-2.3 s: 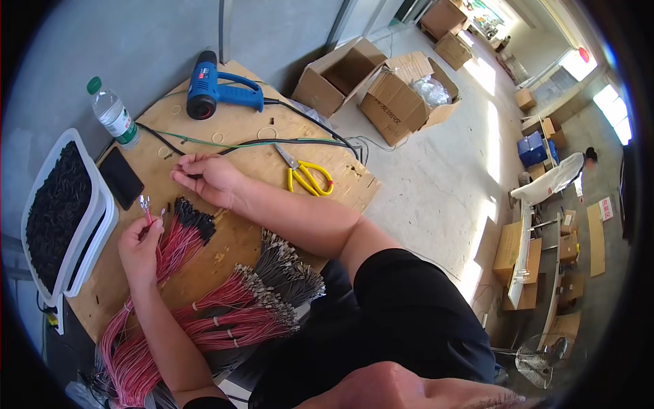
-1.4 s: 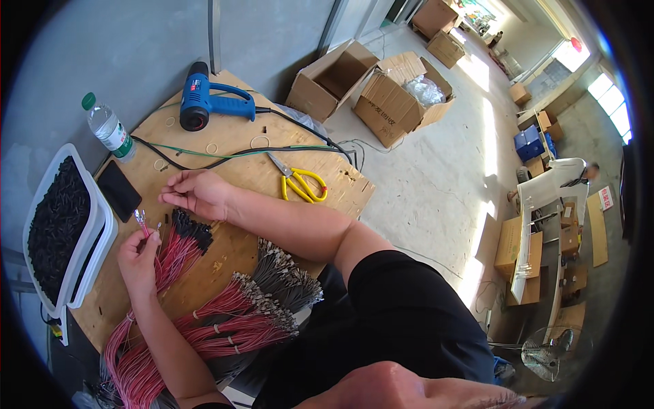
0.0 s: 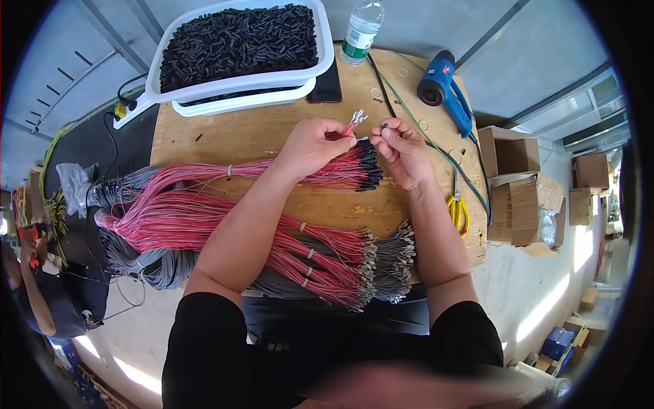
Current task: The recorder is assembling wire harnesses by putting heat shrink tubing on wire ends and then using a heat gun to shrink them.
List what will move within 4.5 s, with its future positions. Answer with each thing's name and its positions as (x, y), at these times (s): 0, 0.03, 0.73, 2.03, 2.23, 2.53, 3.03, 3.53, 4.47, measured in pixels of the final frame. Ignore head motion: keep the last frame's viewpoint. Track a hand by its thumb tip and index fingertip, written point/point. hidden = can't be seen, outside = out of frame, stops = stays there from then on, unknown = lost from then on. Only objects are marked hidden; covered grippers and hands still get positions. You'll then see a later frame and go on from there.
black heat shrink tube piece: (383, 127) (382, 127) (370, 138) (372, 136) (369, 137) (367, 140) (364, 142) (364, 140) hidden
right hand: (385, 130)/(381, 122) (385, 131)/(381, 124) (373, 141)/(373, 133) (378, 135)/(376, 129) (384, 130)/(374, 131) (379, 134)/(372, 135) (373, 138)/(369, 138) (375, 135)/(371, 134) (367, 138)/(367, 138)

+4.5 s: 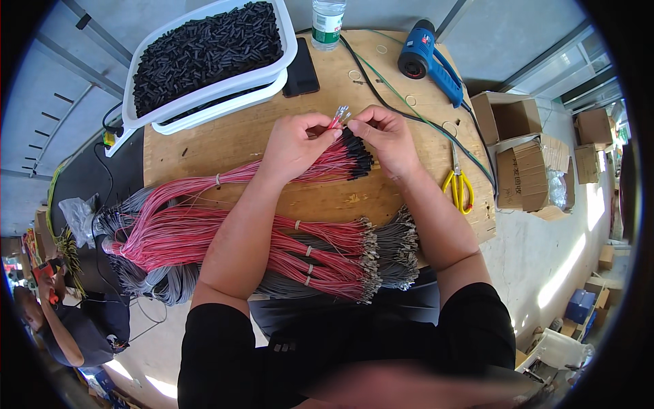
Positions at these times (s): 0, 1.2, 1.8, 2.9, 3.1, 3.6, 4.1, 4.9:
left hand: (335, 134)/(334, 129) (330, 131)/(332, 127) (334, 132)/(335, 130) (335, 130)/(332, 130) (335, 131)/(332, 132) (337, 133)/(334, 133) (337, 132)/(335, 132) (324, 121)/(324, 123)
right hand: (351, 124)/(352, 124) (361, 119)/(354, 113) (358, 125)/(358, 117) (365, 116)/(361, 113) (369, 113)/(359, 115) (364, 117)/(356, 120) (364, 117)/(357, 118) outside

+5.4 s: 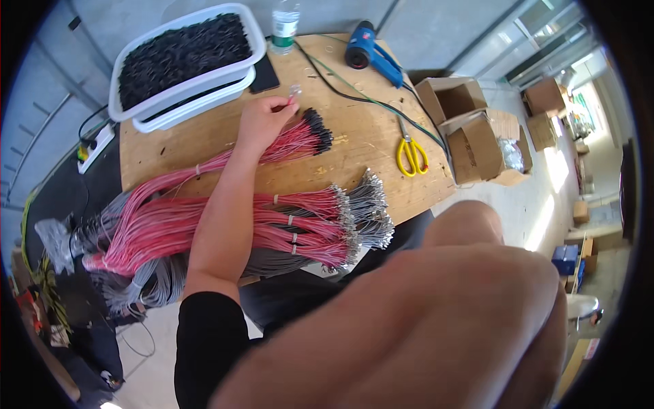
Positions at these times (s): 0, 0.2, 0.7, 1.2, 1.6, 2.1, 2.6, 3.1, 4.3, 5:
small bunch of red wires with metal terminals: (290, 100) (305, 97) stops
left hand: (295, 106)/(290, 106) (305, 106)/(300, 105) stops
right hand: (578, 301)/(328, 394) (577, 349)/outside (414, 400)/(270, 403) (337, 358)/(352, 381) (363, 349)/(359, 367) (373, 319)/(377, 354) (365, 324)/(362, 350) (348, 296)/(395, 320) (358, 324)/(375, 320) (361, 335)/(372, 320)

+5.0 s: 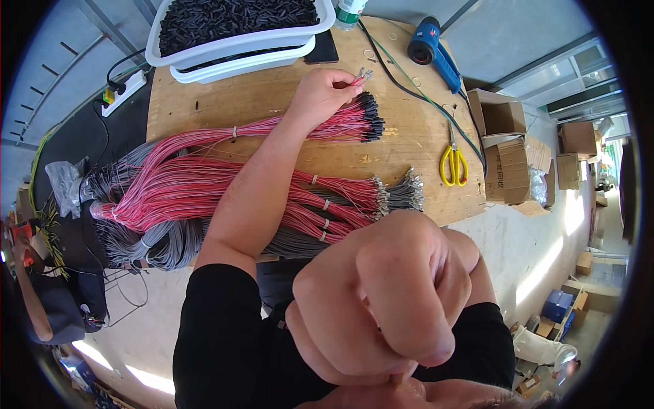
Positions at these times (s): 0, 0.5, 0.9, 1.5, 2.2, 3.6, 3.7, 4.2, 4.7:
handful of black heat shrink tubes: hidden hidden hidden hidden hidden hidden outside outside (400, 28)
right hand: (436, 373)/(455, 362) (432, 373)/(449, 362) (392, 236)/(428, 177) (378, 168)/(405, 132) (381, 158)/(407, 139) outside outside outside (387, 8)/(378, 5)

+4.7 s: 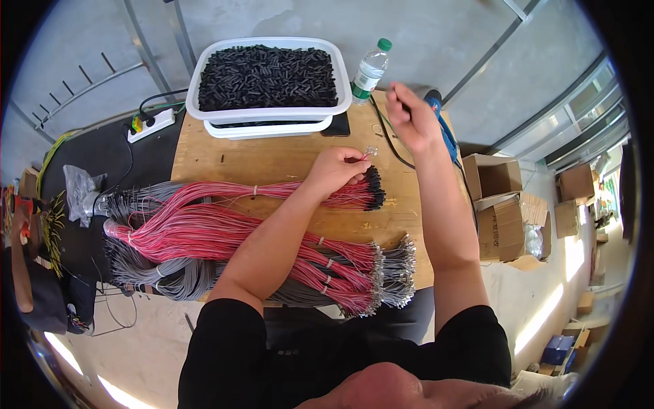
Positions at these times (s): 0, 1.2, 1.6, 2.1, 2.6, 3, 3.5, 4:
handful of black heat shrink tubes: (406, 108) hidden hidden hidden hidden (397, 185) (395, 187) (403, 179)
left hand: (369, 163)/(368, 165) (364, 172)/(361, 172) (365, 173)/(361, 173) (365, 176)/(362, 175) (366, 175)/(361, 173) (365, 175)/(360, 175) (365, 176)/(360, 175) (360, 173)/(361, 169)
right hand: (397, 89)/(389, 86) (382, 169)/(380, 163) (383, 168)/(380, 163) (384, 169)/(381, 166) (385, 167)/(383, 164) (391, 164)/(382, 166) (386, 168)/(379, 168) (396, 160)/(389, 159)

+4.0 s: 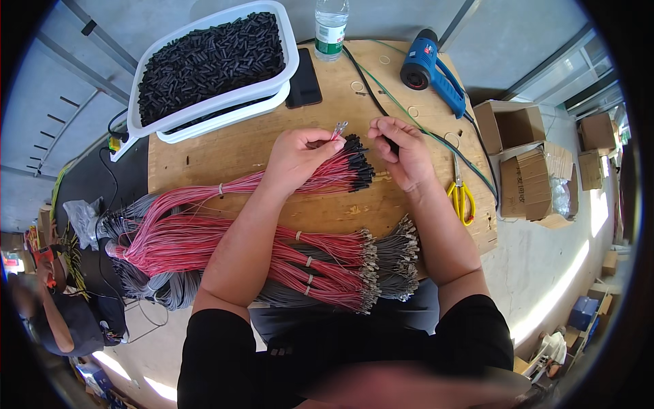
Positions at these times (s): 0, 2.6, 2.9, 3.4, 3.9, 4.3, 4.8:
handful of black heat shrink tubes: (392, 146) hidden hidden hidden (386, 159) (386, 162) (394, 154)
right hand: (380, 124)/(372, 124) (362, 144)/(360, 136) (363, 146)/(361, 137) (365, 143)/(364, 133) (373, 134)/(363, 135) (368, 136)/(360, 136) (379, 127)/(375, 123)

